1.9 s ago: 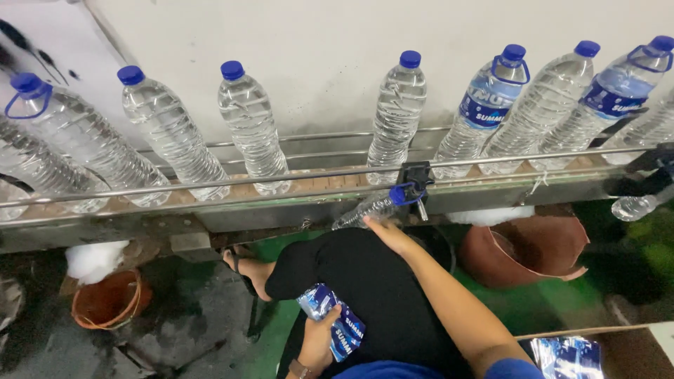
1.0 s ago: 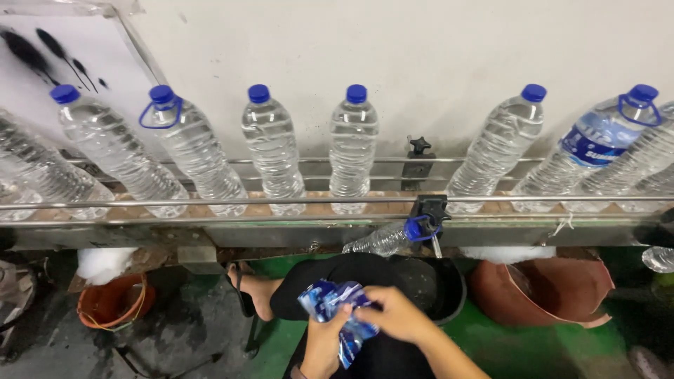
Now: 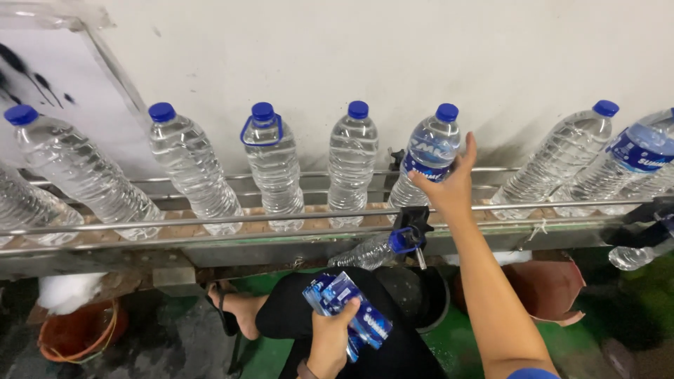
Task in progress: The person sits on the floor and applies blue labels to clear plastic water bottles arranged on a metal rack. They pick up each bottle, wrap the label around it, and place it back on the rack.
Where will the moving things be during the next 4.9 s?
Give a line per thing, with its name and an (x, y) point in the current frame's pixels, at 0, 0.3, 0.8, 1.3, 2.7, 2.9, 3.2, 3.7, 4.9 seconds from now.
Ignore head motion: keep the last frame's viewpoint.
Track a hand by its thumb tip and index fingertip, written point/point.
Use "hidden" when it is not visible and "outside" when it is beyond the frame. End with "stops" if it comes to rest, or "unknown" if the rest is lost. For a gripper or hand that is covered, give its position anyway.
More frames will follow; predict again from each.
stack of blue labels: (348, 311) (320, 286) (357, 318) (362, 316) hidden (375, 374) (366, 375) (341, 327) (355, 325)
blue sleeve label: (432, 156) (515, 163) (515, 163) (515, 163) (515, 163) hidden hidden hidden hidden
blue sleeve label: hidden (348, 287) (343, 120) (400, 146) (554, 170) (554, 170) (554, 170) (554, 170) hidden
blue sleeve label: hidden hidden hidden hidden (360, 102) (372, 132) (412, 130) (460, 145) (588, 153)
left hand: (354, 294)/(349, 288) (336, 273)/(331, 263) (366, 305)/(358, 296) (367, 303)/(357, 293) unknown
right hand: (407, 171)/(469, 135) (350, 277)/(347, 271) (344, 140)/(346, 112) (385, 163)/(434, 106) (354, 119)/(363, 98) (364, 147)/(408, 90) (389, 148)/(447, 84) (430, 157)/(500, 111) (412, 116)/(420, 99)

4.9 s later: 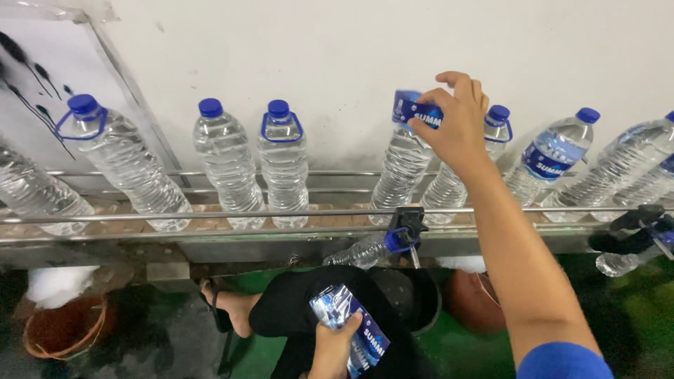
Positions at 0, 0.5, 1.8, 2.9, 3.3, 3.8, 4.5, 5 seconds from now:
stack of blue labels: (350, 324) (338, 322) (327, 323) (294, 321) (291, 307) (304, 312) (287, 315) (290, 311)
blue sleeve label: (418, 111) (453, 155) (554, 157) hidden hidden hidden hidden hidden
blue sleeve label: hidden hidden (390, 155) (473, 168) (473, 168) (473, 168) hidden hidden
blue sleeve label: hidden hidden hidden (250, 133) (310, 140) (377, 161) (398, 177) (398, 177)
blue sleeve label: hidden hidden hidden hidden hidden hidden (249, 100) (318, 157)
left hand: (358, 310)/(343, 308) (350, 309)/(330, 312) (337, 308)/(326, 305) (302, 304)/(289, 298) (295, 290)/(283, 287) (309, 294)/(297, 290) (295, 299)/(294, 293) (293, 294)/(282, 288)
right hand: (411, 122)/(418, 106) (435, 168)/(486, 138) (371, 167)/(425, 129) (279, 152)/(295, 97) (316, 150)/(362, 97) (354, 190)/(417, 156) (257, 116)/(260, 102) (307, 173)/(356, 130)

